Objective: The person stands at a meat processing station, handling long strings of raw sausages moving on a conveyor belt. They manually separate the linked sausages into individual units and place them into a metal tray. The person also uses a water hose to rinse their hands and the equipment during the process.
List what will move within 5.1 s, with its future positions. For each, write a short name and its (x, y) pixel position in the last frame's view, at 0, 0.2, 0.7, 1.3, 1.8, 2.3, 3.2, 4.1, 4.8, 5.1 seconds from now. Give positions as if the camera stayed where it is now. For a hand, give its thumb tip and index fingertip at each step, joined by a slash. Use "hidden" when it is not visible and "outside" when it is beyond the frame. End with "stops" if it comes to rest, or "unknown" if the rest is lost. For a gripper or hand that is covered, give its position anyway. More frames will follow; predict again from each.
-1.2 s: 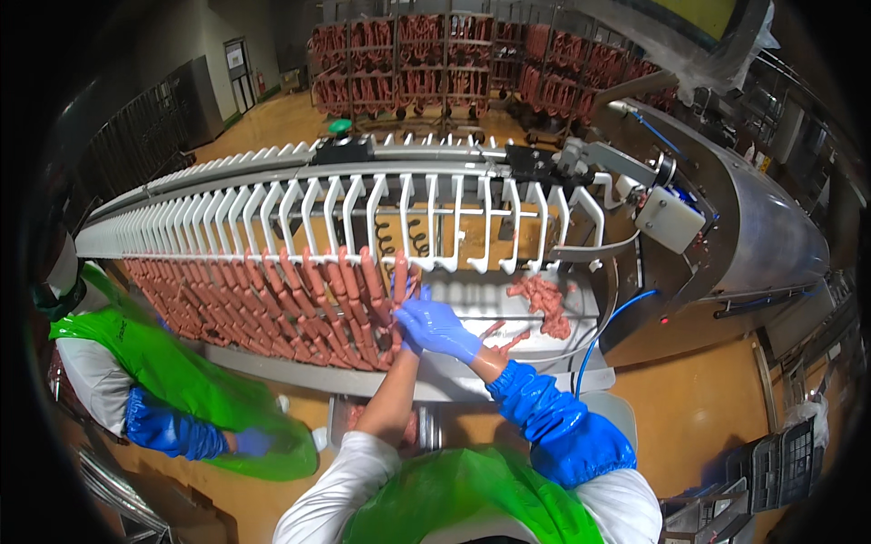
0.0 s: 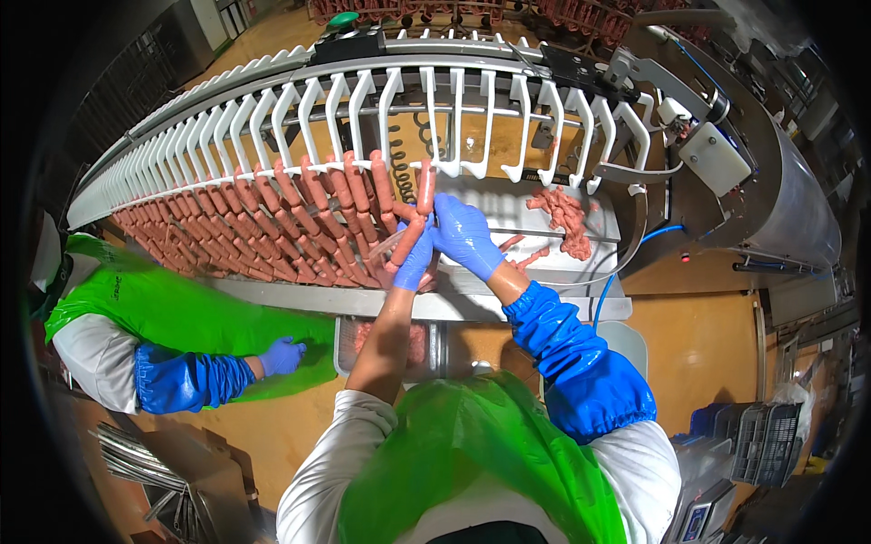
string of linked raw sausages: (412, 224) (414, 220) (428, 224) (453, 209) stops
pile of sausage meat scraps: (563, 220) (563, 220) (563, 220) (563, 220) (567, 233) (532, 266) (497, 283) (505, 275) (471, 287) (471, 290)
left hand: (413, 230)/(418, 212) (418, 217)/(428, 189) (468, 240)/(446, 220) (465, 333)/(454, 293) (461, 336)/(450, 294) (495, 282)/(483, 265) (491, 263)/(487, 264) (462, 272)/(460, 275) (440, 262)/(446, 274) (443, 266)/(443, 276)
right hand: (429, 220)/(438, 211) (431, 219)/(440, 214) (459, 218)/(466, 219) (572, 205)/(581, 205) (523, 219)/(529, 213) (649, 269)/(644, 273) (531, 260)/(539, 254) (503, 248)/(507, 243) (454, 307)/(458, 281) (509, 276)/(515, 261)

